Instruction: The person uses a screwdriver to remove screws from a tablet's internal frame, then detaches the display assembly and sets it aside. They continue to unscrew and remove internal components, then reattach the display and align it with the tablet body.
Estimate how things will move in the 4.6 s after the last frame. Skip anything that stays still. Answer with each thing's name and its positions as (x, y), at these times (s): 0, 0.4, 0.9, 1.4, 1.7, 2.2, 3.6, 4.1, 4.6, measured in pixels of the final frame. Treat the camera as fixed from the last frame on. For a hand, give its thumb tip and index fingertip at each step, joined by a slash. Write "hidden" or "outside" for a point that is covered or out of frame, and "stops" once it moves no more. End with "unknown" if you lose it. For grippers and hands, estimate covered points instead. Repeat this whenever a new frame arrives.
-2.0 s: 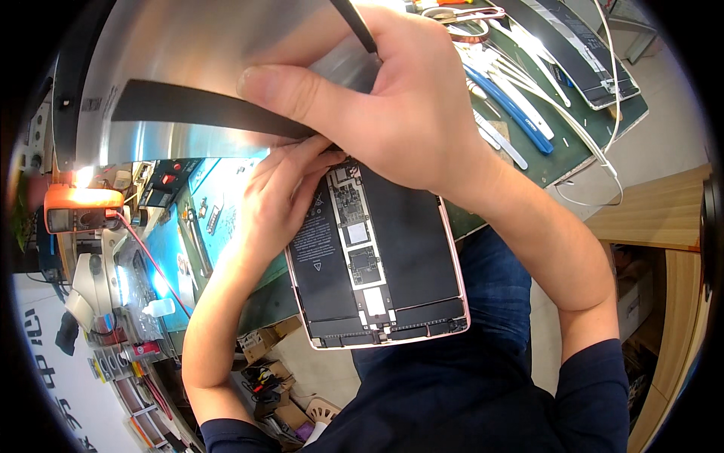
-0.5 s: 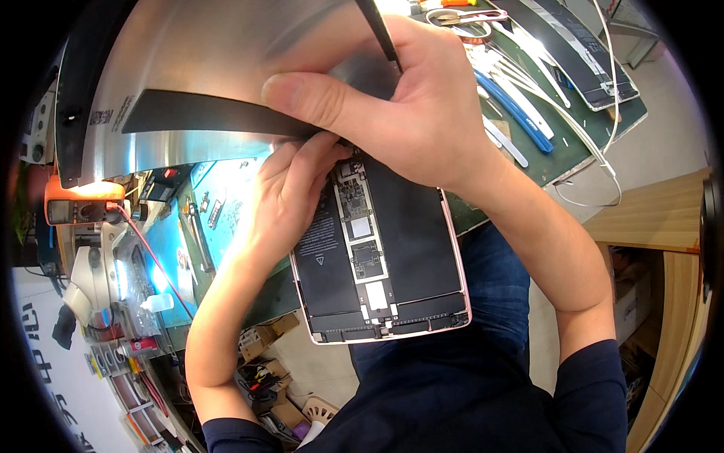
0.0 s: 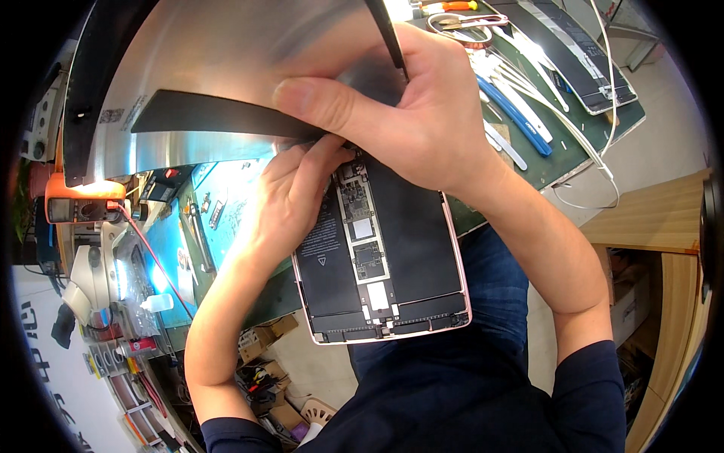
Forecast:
tablet display panel with silver back: (232, 85) (229, 83) (228, 80) (229, 74) (228, 73) (239, 83) (244, 83) (226, 81) (238, 99)
left hand: (323, 172)/(339, 137) (320, 173)/(338, 140) (324, 173)/(337, 143) (318, 170)/(330, 137) (321, 179)/(311, 137) (322, 169)/(316, 129) (328, 165)/(334, 126) (321, 164)/(324, 127) (327, 164)/(340, 128)
right hand: (286, 106)/(292, 78) (286, 104)/(289, 78) (286, 104)/(284, 78) (281, 100)/(284, 74) (284, 102)/(287, 76) (295, 83)/(304, 66) (306, 80)/(313, 62) (273, 77)/(283, 52) (307, 118)/(303, 96)

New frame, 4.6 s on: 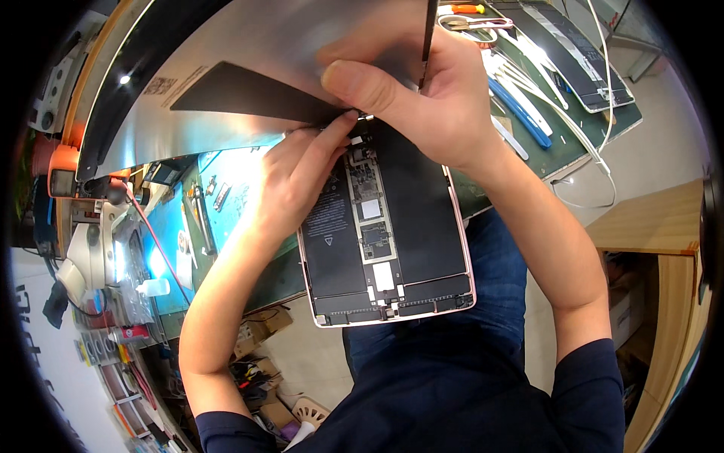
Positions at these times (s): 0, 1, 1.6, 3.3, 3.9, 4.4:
tablet display panel with silver back: (266, 70) (264, 66) (268, 93) (274, 91) (271, 63) (265, 81)
left hand: (336, 150)/(352, 114) (334, 150)/(348, 112) (334, 152)/(351, 117) (323, 159)/(337, 122) (322, 155)/(331, 117) (321, 158)/(328, 121)
right hand: (329, 92)/(325, 74) (328, 78)/(329, 60) (340, 110)/(333, 84) (333, 110)/(326, 76) (331, 63)/(334, 51) (333, 96)/(336, 72)

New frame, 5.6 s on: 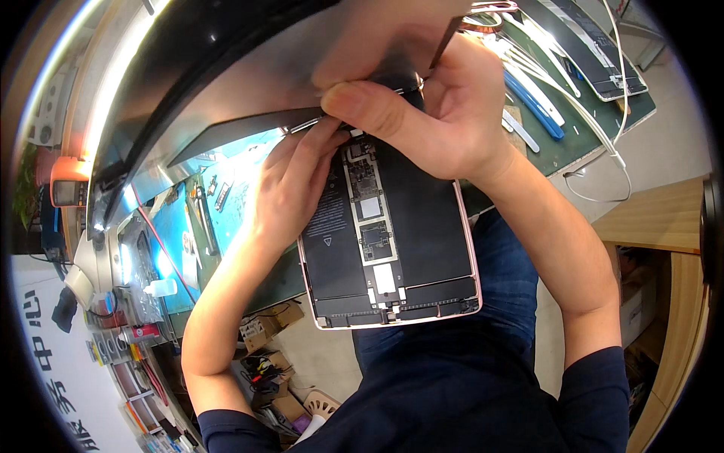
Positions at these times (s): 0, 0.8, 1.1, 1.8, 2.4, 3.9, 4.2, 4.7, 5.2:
tablet display panel with silver back: (260, 88) (246, 84) (243, 76) (247, 95) (269, 101) (295, 82) (294, 83) (294, 82) (289, 89)
left hand: (322, 155)/(334, 116) (319, 151)/(331, 111) (320, 150)/(330, 108) (318, 154)/(330, 116) (324, 155)/(336, 119) (329, 156)/(339, 124) (330, 153)/(344, 129) (320, 161)/(330, 116) (321, 159)/(334, 118)
right hand: (324, 111)/(324, 80) (320, 96)/(321, 64) (319, 88)/(320, 64) (325, 103)/(314, 71) (333, 111)/(330, 81) (361, 85)/(364, 63) stops

